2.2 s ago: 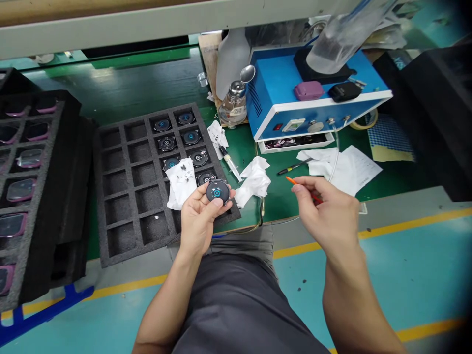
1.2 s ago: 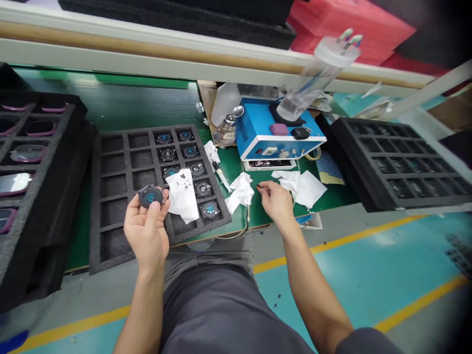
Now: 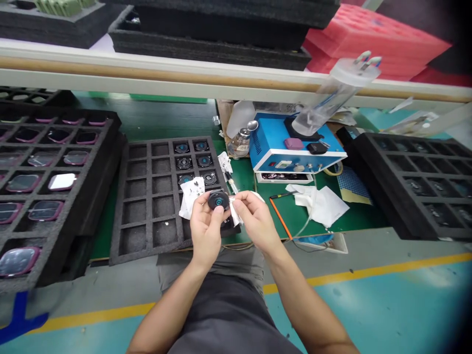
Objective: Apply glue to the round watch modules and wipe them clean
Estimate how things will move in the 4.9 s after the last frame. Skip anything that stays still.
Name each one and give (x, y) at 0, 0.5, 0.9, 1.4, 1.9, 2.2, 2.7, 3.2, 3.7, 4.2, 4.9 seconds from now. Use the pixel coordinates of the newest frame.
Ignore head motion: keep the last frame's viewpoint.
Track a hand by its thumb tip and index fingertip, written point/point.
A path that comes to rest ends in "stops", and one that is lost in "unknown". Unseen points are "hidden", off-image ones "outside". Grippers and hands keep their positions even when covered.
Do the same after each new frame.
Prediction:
round black watch module: (218, 201) (214, 203) (215, 202) (222, 206) (226, 210) (225, 212) (225, 214) (224, 214) (227, 211) (224, 216) (228, 211)
small white wipe: (235, 210) (245, 128) (241, 134) (230, 196) (238, 195) (227, 211) (230, 209) (228, 211) (249, 211) (228, 214) (242, 204)
left hand: (222, 205)/(212, 195) (222, 205)/(212, 197) (224, 208)/(215, 194) (225, 212)/(225, 202) (226, 214)/(227, 204) stops
right hand: (234, 201)/(233, 205) (248, 127)/(245, 127) (245, 134)/(242, 136) (235, 198)/(230, 200) (240, 197)/(237, 199) (233, 209)/(228, 210) (237, 207)/(233, 208) (234, 208)/(228, 211) (247, 210)/(242, 211) (235, 209)/(231, 211) (245, 202)/(243, 205)

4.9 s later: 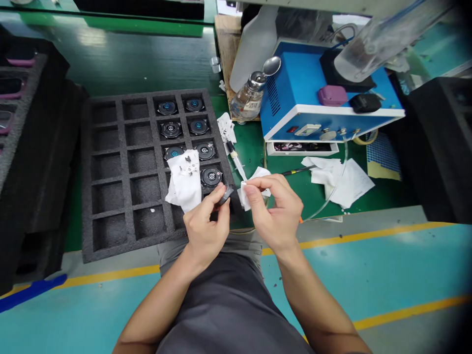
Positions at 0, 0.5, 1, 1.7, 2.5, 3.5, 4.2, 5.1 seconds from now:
round black watch module: (225, 196) (223, 196) (224, 197) (226, 196) (222, 197) (211, 201) (216, 196) (220, 196)
small white wipe: (244, 187) (244, 193) (234, 198) (236, 210) (228, 191) (229, 178) (244, 188) (248, 197)
left hand: (225, 202)/(227, 187) (224, 201)/(225, 186) (224, 201)/(227, 186) (222, 204)/(227, 187) (222, 202)/(226, 187) (215, 198)/(221, 186) (221, 198)/(215, 180) (229, 201)/(222, 185)
right hand: (249, 186)/(247, 190) (249, 192)/(244, 195) (237, 196)/(232, 197) (238, 204)/(234, 208) (231, 196)/(223, 198) (231, 170)/(224, 174) (246, 184)/(240, 187) (234, 185)/(230, 188)

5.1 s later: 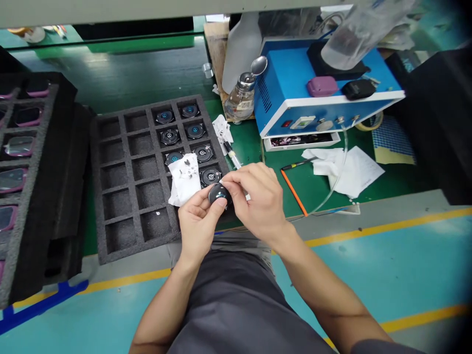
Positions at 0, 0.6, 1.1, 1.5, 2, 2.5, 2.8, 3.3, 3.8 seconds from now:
round black watch module: (218, 195) (218, 195) (222, 198) (224, 196) (223, 196) (222, 197) (227, 202) (233, 205) (228, 204)
small white wipe: (245, 194) (240, 189) (238, 175) (232, 189) (241, 193) (237, 188) (224, 190) (236, 180) (243, 186)
left hand: (227, 199)/(220, 184) (223, 195)/(217, 183) (228, 197)/(220, 183) (234, 199)/(223, 182) (227, 197)/(217, 181) (228, 198)/(219, 181) (237, 203)/(229, 185) (243, 207)/(233, 187) (238, 205)/(234, 191)
right hand: (230, 184)/(227, 187) (245, 191)/(242, 192) (240, 173)/(238, 177) (234, 184)/(230, 186) (242, 192)/(240, 195) (241, 186)/(235, 188) (228, 185)/(223, 190) (238, 178)/(234, 183) (245, 183)/(243, 187)

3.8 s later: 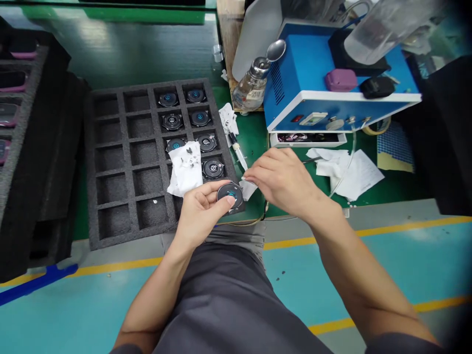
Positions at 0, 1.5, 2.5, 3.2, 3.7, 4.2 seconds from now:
round black watch module: (229, 196) (227, 192) (226, 192) (228, 192) (221, 189) (220, 189)
small white wipe: (245, 179) (237, 186) hidden hidden (264, 192) (235, 186)
left hand: (240, 198)/(235, 183) (238, 198)/(233, 188) (235, 198)/(230, 190) (236, 197)/(231, 186) (228, 190)/(218, 178) (227, 192)/(217, 180)
right hand: (248, 176)/(245, 180) (244, 187)/(239, 190) (241, 187)/(234, 194) (247, 181)/(241, 188) (264, 188)/(263, 191) (238, 185)/(237, 190)

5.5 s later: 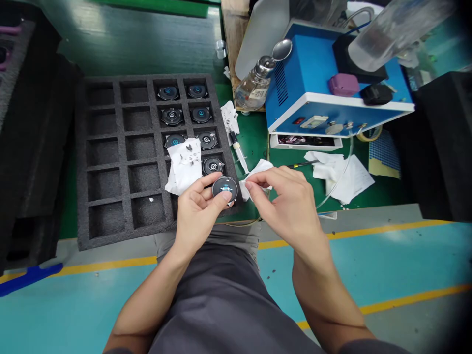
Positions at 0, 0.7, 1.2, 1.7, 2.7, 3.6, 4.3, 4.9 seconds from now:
round black watch module: (225, 190) (227, 201) (231, 203) (236, 197) (236, 198) (225, 211) (227, 192) (228, 188)
small white wipe: (247, 184) (241, 192) (236, 199) (257, 191) (246, 193) hidden (256, 183) (241, 190)
left hand: (233, 191)/(222, 174) (239, 205)/(239, 190) (236, 208)/(230, 171) (239, 206)/(232, 172) (238, 202)/(241, 189) (228, 209)/(232, 190) (231, 197)/(231, 181) (238, 194)/(230, 178)
right hand: (249, 184)/(248, 189) (235, 185)/(226, 192) (246, 198)/(239, 202) (262, 192)/(259, 194) (250, 193)/(248, 197) unknown

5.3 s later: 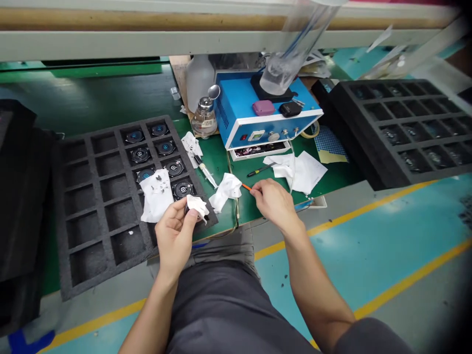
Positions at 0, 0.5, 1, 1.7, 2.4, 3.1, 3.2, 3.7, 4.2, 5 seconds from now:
round black watch module: (190, 210) (189, 210) (191, 213) (196, 210) (202, 212) (204, 213) (203, 213) (203, 214) (201, 221) (203, 214)
orange stick tool: (251, 190) (240, 197) (209, 215) (222, 207) (233, 205) (246, 203) (245, 203) (243, 201) (238, 200) (239, 200)
small white wipe: (198, 206) (197, 207) (199, 209) (212, 206) (208, 207) (212, 206) (211, 206) (212, 207) (206, 209) (211, 207)
left hand: (199, 207)/(192, 198) (197, 207)/(191, 198) (198, 213)/(192, 202) (201, 215)/(196, 203) (205, 216)/(204, 204) stops
right hand: (256, 190)/(255, 193) (245, 196)/(241, 202) (219, 217)/(204, 205) (236, 208)/(217, 201) (227, 208)/(214, 207) (228, 205)/(217, 208) (229, 205)/(217, 208) (225, 205)/(215, 208) (222, 208)/(210, 212) (228, 205)/(214, 209)

